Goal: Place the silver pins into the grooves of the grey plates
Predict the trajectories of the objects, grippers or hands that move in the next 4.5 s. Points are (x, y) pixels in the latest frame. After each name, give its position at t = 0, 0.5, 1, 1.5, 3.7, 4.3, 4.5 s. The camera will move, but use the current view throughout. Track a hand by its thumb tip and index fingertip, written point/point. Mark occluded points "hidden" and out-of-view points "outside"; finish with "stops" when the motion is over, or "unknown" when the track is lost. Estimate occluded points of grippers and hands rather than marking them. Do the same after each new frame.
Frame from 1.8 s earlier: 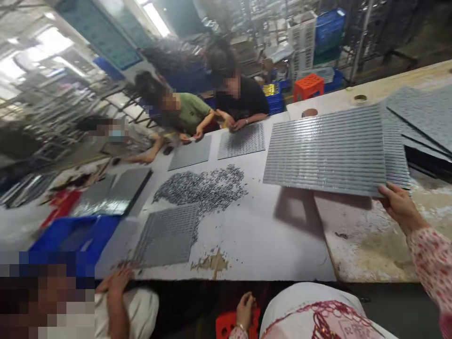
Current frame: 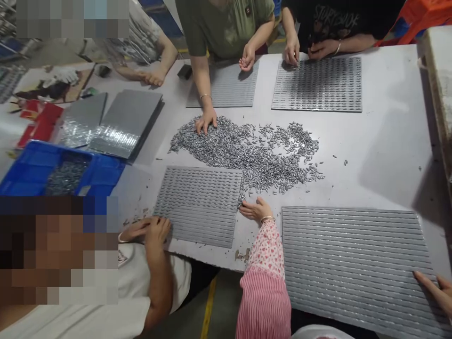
grey grooved plate: (355, 262) (332, 256) (316, 241) (314, 243) (315, 240) (319, 236) (319, 236)
left hand: (257, 197)/(243, 201) (270, 161)/(255, 155) (267, 233)/(262, 226) (267, 236)/(260, 228) (259, 294)/(256, 288) (284, 168)/(273, 160) (279, 165)/(276, 160)
right hand: (418, 274)/(416, 270) (392, 257)/(389, 263) (371, 225)/(370, 231) (374, 232)/(373, 237) (342, 250)/(338, 235) (325, 238)/(322, 223) (324, 237)/(321, 223)

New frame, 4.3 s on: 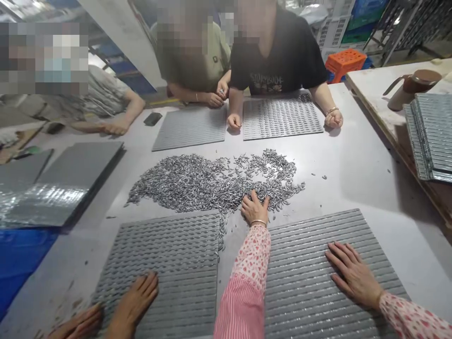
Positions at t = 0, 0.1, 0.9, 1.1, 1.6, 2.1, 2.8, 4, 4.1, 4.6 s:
handful of silver pins: (254, 198) (251, 192) (257, 209) (256, 206) (258, 229) (291, 313) (298, 324) outside outside outside
left hand: (267, 196)/(254, 190) (261, 194)/(257, 190) (261, 192)/(262, 187) (252, 196)/(254, 190) (248, 216)/(252, 210) (283, 292)/(287, 298) (293, 307)/(294, 314) (292, 332)/(296, 332) (288, 332)/(294, 333) (287, 328)/(291, 330)
right hand: (334, 272)/(325, 253) (333, 272)/(324, 253) (346, 277)/(337, 260) (350, 279)/(341, 260) (353, 272)/(343, 254) (335, 313)/(323, 295) (323, 310)/(317, 300) outside (332, 335)/(328, 336) (319, 335)/(320, 335)

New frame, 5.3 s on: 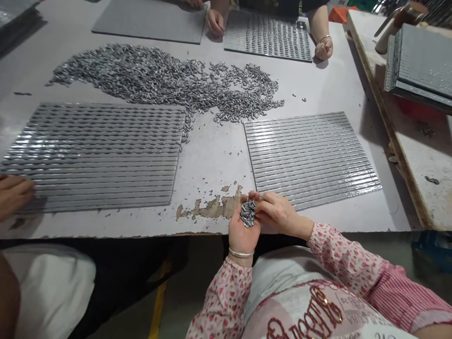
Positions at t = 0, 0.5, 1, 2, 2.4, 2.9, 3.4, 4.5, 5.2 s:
right hand: (257, 213)/(258, 215) (268, 207)/(268, 208) (256, 213)/(256, 210) (267, 202)/(266, 203) (264, 200)/(267, 201) (252, 209)/(253, 211) (268, 194)/(265, 198) (265, 187)/(267, 191) (250, 214)/(253, 206)

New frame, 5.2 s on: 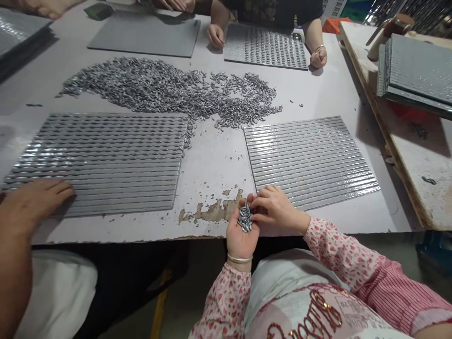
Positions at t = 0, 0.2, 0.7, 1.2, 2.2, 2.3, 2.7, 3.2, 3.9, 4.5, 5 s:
right hand: (251, 217)/(254, 209) (251, 212)/(251, 210) (271, 178)/(272, 183) (266, 189)/(263, 189) (262, 189)/(262, 190) (263, 187)/(262, 188) (261, 190)/(261, 190) (253, 200)/(252, 197) (261, 194)/(257, 194) (260, 184)/(261, 185) (260, 180)/(261, 182)

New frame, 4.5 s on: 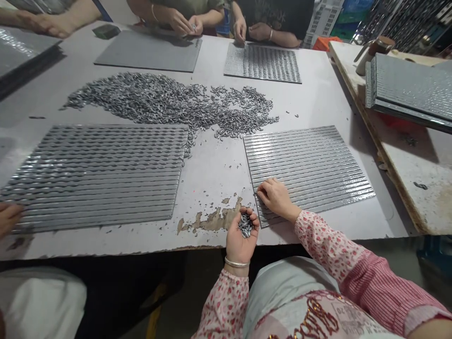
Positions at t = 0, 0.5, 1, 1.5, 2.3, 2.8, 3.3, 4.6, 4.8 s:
handful of silver pins: (246, 225) (246, 226) (245, 225) (250, 227) (257, 230) (246, 233) (254, 230) (249, 233) (251, 233)
left hand: (242, 213)/(244, 210) (242, 214)/(244, 211) (241, 213)/(244, 211) (244, 216)/(248, 207) (252, 220)/(256, 207) (243, 220)/(247, 217) (248, 220)/(252, 212) stops
right hand: (259, 191)/(260, 193) (259, 188)/(260, 189) (260, 190)/(258, 191) (257, 216)/(256, 213) (264, 219)/(261, 219) (279, 216)/(278, 216) (278, 214)/(279, 216) (282, 205)/(280, 206) (280, 209)/(278, 209)

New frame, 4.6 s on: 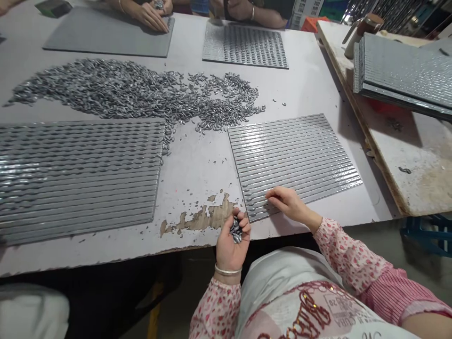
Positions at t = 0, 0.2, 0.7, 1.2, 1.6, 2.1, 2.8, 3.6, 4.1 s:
handful of silver pins: (237, 230) (239, 230) (242, 230) (246, 232) (247, 228) (243, 229) stops
left hand: (235, 217)/(237, 211) (237, 217)/(239, 212) (239, 218)/(242, 213) (242, 217)/(244, 205) (242, 216)/(246, 209) (239, 218)/(242, 215) (239, 218)/(242, 205) (239, 218)/(243, 210) (238, 218)/(244, 208)
right hand: (270, 199)/(268, 200) (268, 203)/(266, 203) (265, 205)/(269, 206) (247, 220)/(245, 216) (258, 206)/(259, 208) (263, 200)/(268, 201) (247, 222)/(246, 219) (263, 194)/(265, 194) (257, 195)/(262, 197)

